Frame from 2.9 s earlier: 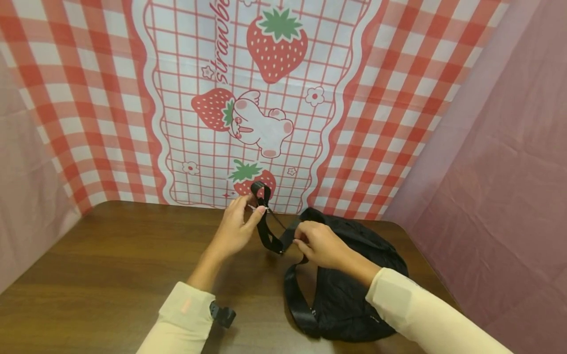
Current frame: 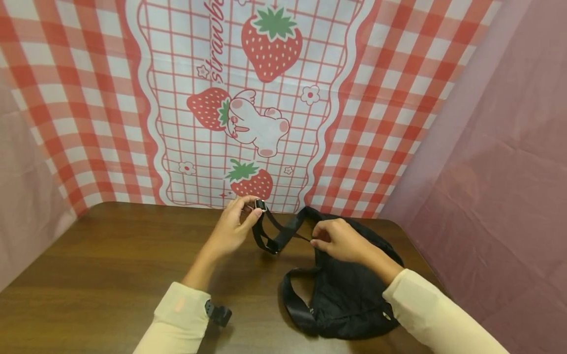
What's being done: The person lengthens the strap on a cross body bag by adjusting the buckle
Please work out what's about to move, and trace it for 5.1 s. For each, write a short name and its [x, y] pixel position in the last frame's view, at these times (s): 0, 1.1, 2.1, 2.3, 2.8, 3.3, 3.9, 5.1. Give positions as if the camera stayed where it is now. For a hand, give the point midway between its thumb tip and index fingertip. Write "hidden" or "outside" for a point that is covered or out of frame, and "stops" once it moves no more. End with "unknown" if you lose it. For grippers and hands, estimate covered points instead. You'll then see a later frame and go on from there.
left hand: [266, 205] [275, 212] [267, 223] [268, 223] [271, 224] [271, 227] [272, 227] [272, 221]
right hand: [316, 241] [280, 216] [282, 224] [280, 226] [281, 221] [286, 217] stops

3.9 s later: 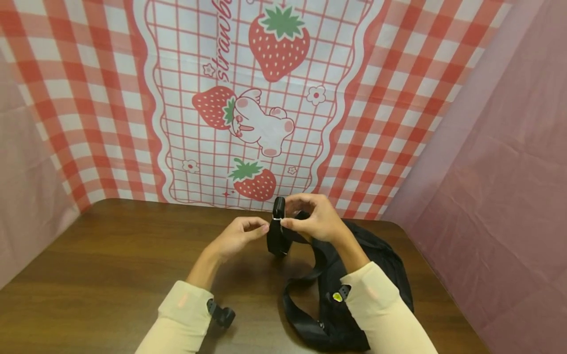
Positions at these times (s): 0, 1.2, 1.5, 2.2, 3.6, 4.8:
left hand: [275, 227] [275, 221] [275, 209] [275, 205] [265, 200] [270, 222]
right hand: [287, 213] [287, 216] [285, 216] [283, 226] [312, 244] [282, 222]

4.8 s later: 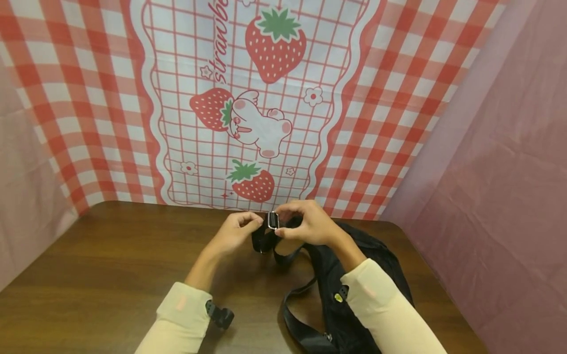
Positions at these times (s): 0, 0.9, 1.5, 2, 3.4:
left hand: [268, 223] [270, 217] [267, 216] [268, 210] [253, 198]
right hand: [280, 223] [279, 221] [277, 220] [276, 220] [299, 236]

